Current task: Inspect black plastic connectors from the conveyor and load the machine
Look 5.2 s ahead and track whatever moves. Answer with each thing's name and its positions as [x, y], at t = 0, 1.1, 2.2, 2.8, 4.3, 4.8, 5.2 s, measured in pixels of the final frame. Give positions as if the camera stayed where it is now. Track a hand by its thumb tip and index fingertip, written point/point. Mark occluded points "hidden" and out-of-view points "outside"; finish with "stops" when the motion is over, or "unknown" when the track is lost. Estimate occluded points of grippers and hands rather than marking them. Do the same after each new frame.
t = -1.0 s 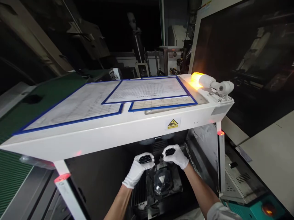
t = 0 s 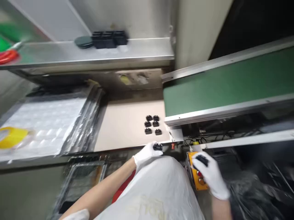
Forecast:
black plastic connector: [158, 147] [109, 137] stops
black plastic connector: [202, 160] [124, 135] stops
black plastic connector: [148, 131] hidden outside outside outside outside outside
black plastic connector: [158, 132] [158, 133] outside outside outside outside outside
left hand: [164, 154]/[162, 150] [149, 136]/[152, 131] outside outside outside outside outside
right hand: [194, 162]/[194, 164] [156, 136]/[154, 132] outside outside outside outside outside

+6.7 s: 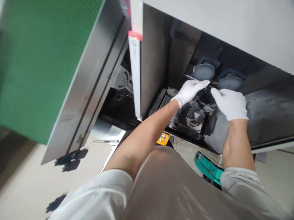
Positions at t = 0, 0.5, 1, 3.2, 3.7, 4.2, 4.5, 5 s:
orange air blow gun: [126, 142] [126, 142] [126, 142] [126, 142] [126, 142] [128, 138] [130, 135] [131, 176]
right hand: [213, 89]/[217, 98] [157, 145]/[160, 131] [125, 156]/[127, 158] outside [95, 198]/[103, 189] unknown

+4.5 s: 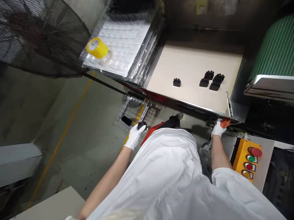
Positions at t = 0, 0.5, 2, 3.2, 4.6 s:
black plastic connector: [142, 125] [159, 118] [165, 103] outside hidden
black plastic connector: [177, 82] [177, 82] [177, 82] [177, 82] [171, 110]
orange air blow gun: [225, 123] [197, 138] [182, 116] hidden [196, 128]
left hand: [147, 126]/[144, 125] [162, 118]/[159, 119] [164, 111]/[166, 110] [137, 1]/[134, 2] [173, 114]/[171, 110]
right hand: [220, 116]/[225, 117] [193, 140]/[195, 141] [182, 123]/[184, 125] unknown

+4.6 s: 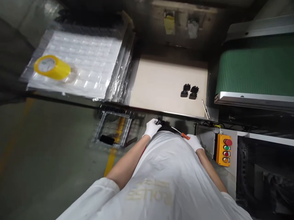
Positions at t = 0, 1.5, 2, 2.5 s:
orange air blow gun: [185, 136] hidden [164, 134] [160, 130]

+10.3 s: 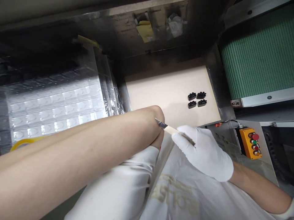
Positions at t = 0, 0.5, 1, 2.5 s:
slim utility knife: [175, 132] [178, 147] [214, 126] [217, 110]
right hand: [176, 134]/[185, 147] [177, 145]/[176, 148] [211, 126]/[211, 125] [211, 117]/[209, 116]

